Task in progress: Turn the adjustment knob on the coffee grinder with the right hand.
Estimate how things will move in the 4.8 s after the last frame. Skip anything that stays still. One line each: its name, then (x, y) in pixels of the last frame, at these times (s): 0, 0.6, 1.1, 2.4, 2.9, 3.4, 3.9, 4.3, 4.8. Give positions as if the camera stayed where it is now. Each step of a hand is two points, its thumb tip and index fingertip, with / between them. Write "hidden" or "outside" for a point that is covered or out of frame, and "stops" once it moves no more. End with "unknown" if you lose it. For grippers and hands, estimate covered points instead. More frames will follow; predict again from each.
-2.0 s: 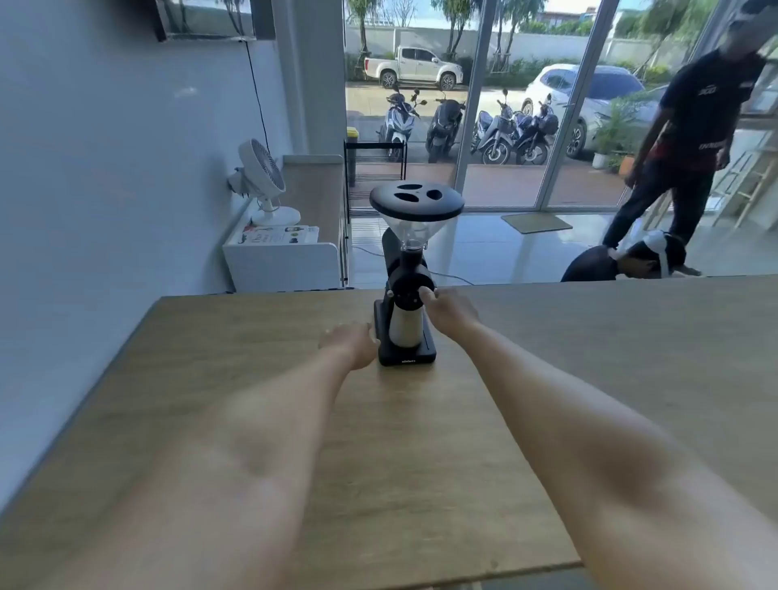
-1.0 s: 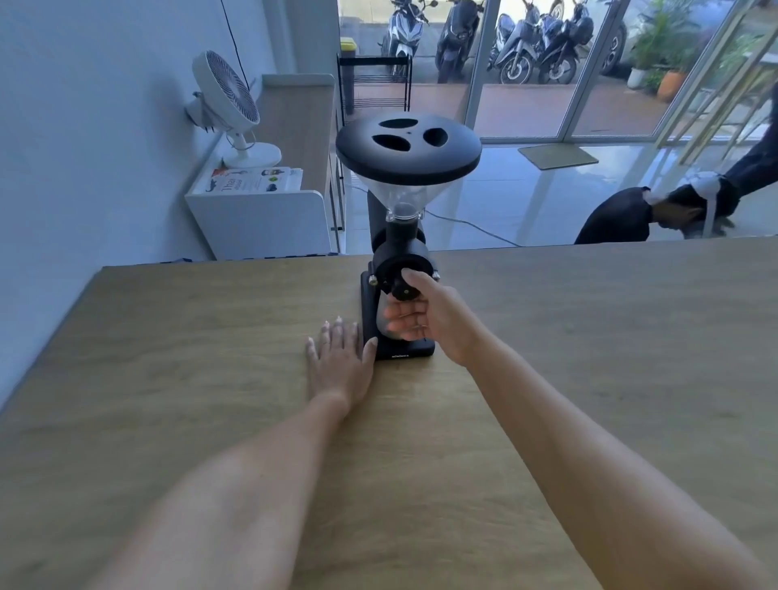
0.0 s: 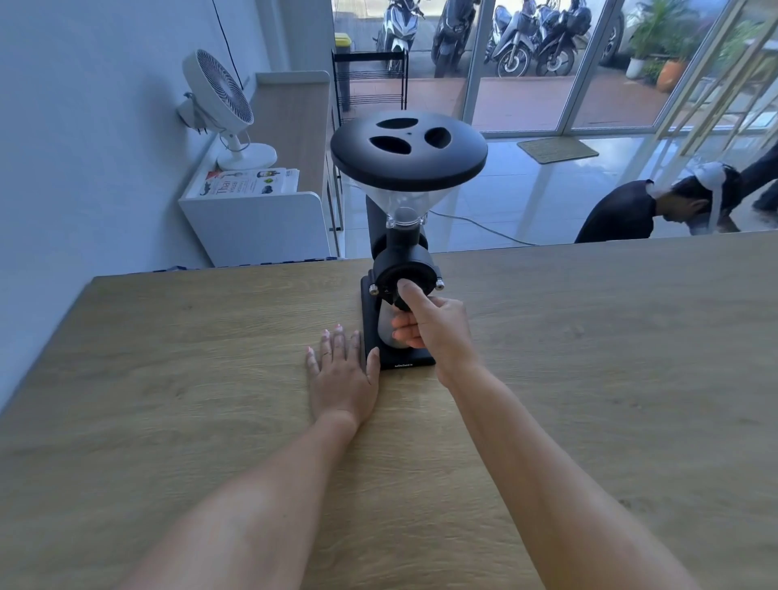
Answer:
right hand: (401, 284)/(397, 305) (397, 284)/(397, 307) (392, 286)/(399, 305) (409, 283)/(380, 309) (401, 283)/(387, 305) (400, 284)/(391, 306) (397, 285)/(394, 304) (394, 286)/(395, 304) (410, 283)/(384, 311)

